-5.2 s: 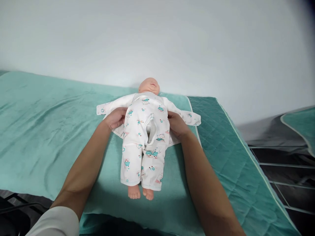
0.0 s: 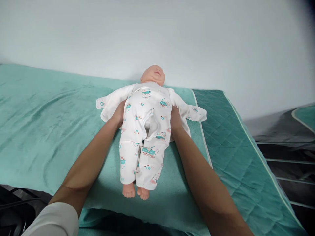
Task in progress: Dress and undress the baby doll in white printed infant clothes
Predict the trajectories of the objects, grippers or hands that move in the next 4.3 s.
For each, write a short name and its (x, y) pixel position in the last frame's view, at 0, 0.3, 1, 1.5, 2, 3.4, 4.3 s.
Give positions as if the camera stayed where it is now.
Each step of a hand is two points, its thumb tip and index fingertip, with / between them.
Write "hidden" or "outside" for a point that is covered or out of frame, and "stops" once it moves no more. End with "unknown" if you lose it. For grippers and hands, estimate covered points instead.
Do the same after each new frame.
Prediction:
left hand: (135, 100)/(137, 105) (137, 102)/(138, 105) (132, 102)/(134, 101) (136, 91)/(138, 91) (142, 84)/(140, 87) (127, 110)/(130, 102) (122, 115)/(126, 104)
right hand: (158, 108)/(160, 111) (160, 106)/(159, 107) (168, 103)/(166, 104) (163, 97)/(160, 96) (154, 92)/(156, 95) unknown

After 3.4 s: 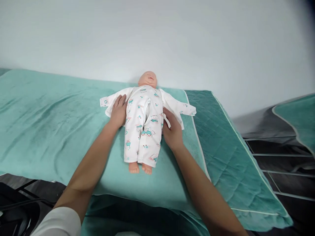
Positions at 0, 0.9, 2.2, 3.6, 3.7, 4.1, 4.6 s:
left hand: (128, 107)/(131, 101) (124, 112)/(127, 102) (129, 116)/(133, 111) (125, 113)/(130, 110) (128, 115)/(131, 113) (133, 121)/(134, 120) (135, 119)/(136, 110)

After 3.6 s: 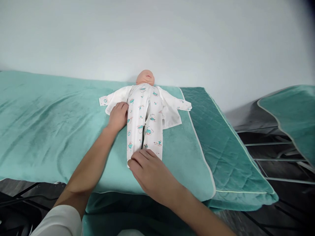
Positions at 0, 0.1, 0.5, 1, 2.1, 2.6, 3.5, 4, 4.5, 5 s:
left hand: (126, 111)/(130, 108) (128, 113)/(131, 110) (134, 118)/(134, 118) (136, 116)/(136, 108) (122, 129)/(124, 131) (122, 131)/(123, 133) (110, 117)/(107, 114) (109, 115)/(108, 117) (131, 103)/(131, 106) (139, 84)/(140, 84)
right hand: (135, 167)/(132, 169) (133, 168)/(132, 171) (162, 126)/(157, 125) (146, 128)/(143, 119) (150, 129)/(148, 125) (158, 132)/(157, 135) (177, 111)/(179, 113) (164, 103)/(169, 100) (157, 90)/(159, 92) (153, 85)/(156, 89)

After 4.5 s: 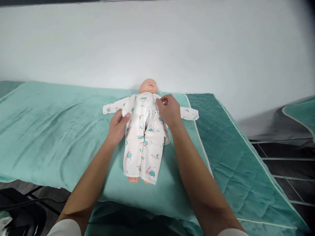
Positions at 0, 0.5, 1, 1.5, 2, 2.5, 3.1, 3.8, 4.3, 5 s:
left hand: (130, 114)/(131, 116) (140, 93)/(141, 94) (148, 91)/(147, 92) (147, 92)/(148, 94) (147, 92)/(147, 94) (147, 93)/(148, 94) (146, 96)/(149, 94) (144, 104)/(145, 103) (145, 104)/(146, 104) (147, 104)/(148, 105)
right hand: (158, 100)/(161, 101) (155, 94)/(157, 98) (151, 94)/(151, 96) (150, 96)/(152, 99) (152, 94)/(150, 95) (148, 98)/(149, 96) (149, 99)/(149, 96) (151, 109)/(153, 108) (152, 104)/(152, 106) (147, 108)/(150, 104)

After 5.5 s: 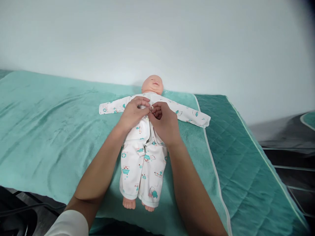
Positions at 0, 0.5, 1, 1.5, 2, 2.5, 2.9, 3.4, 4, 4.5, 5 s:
left hand: (149, 108)/(151, 109) (147, 110)/(150, 109) (146, 109)/(150, 109) (146, 110)/(149, 110) (147, 109)/(150, 110) (148, 110)/(150, 109) (148, 109)/(154, 104) (148, 108)/(152, 106) (149, 106)/(149, 105) (150, 121)/(148, 122) (151, 121)/(146, 122)
right hand: (150, 113)/(152, 108) (150, 114)/(151, 108) (149, 115)/(151, 107) (149, 115)/(151, 108) (153, 110)/(153, 111) (153, 110)/(153, 111) (154, 109)/(154, 110) (155, 110)/(154, 111) (160, 110)/(156, 112) (154, 124)/(157, 129) (154, 120)/(154, 125)

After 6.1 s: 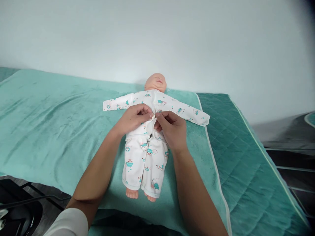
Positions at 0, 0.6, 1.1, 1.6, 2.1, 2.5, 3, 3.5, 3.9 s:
left hand: (154, 115)/(151, 117) (154, 116)/(151, 118) (152, 117)/(152, 119) (153, 116)/(152, 116) (151, 119)/(151, 114) (151, 120)/(150, 116) (141, 110)/(138, 113) (129, 106)/(129, 107) (115, 111)/(116, 99)
right hand: (156, 113)/(156, 119) (157, 113)/(156, 118) (156, 114)/(156, 117) (155, 114)/(156, 117) (155, 115)/(156, 116) (155, 115)/(157, 116) (148, 132)/(147, 132) (146, 136)/(144, 140) (166, 121)/(163, 123)

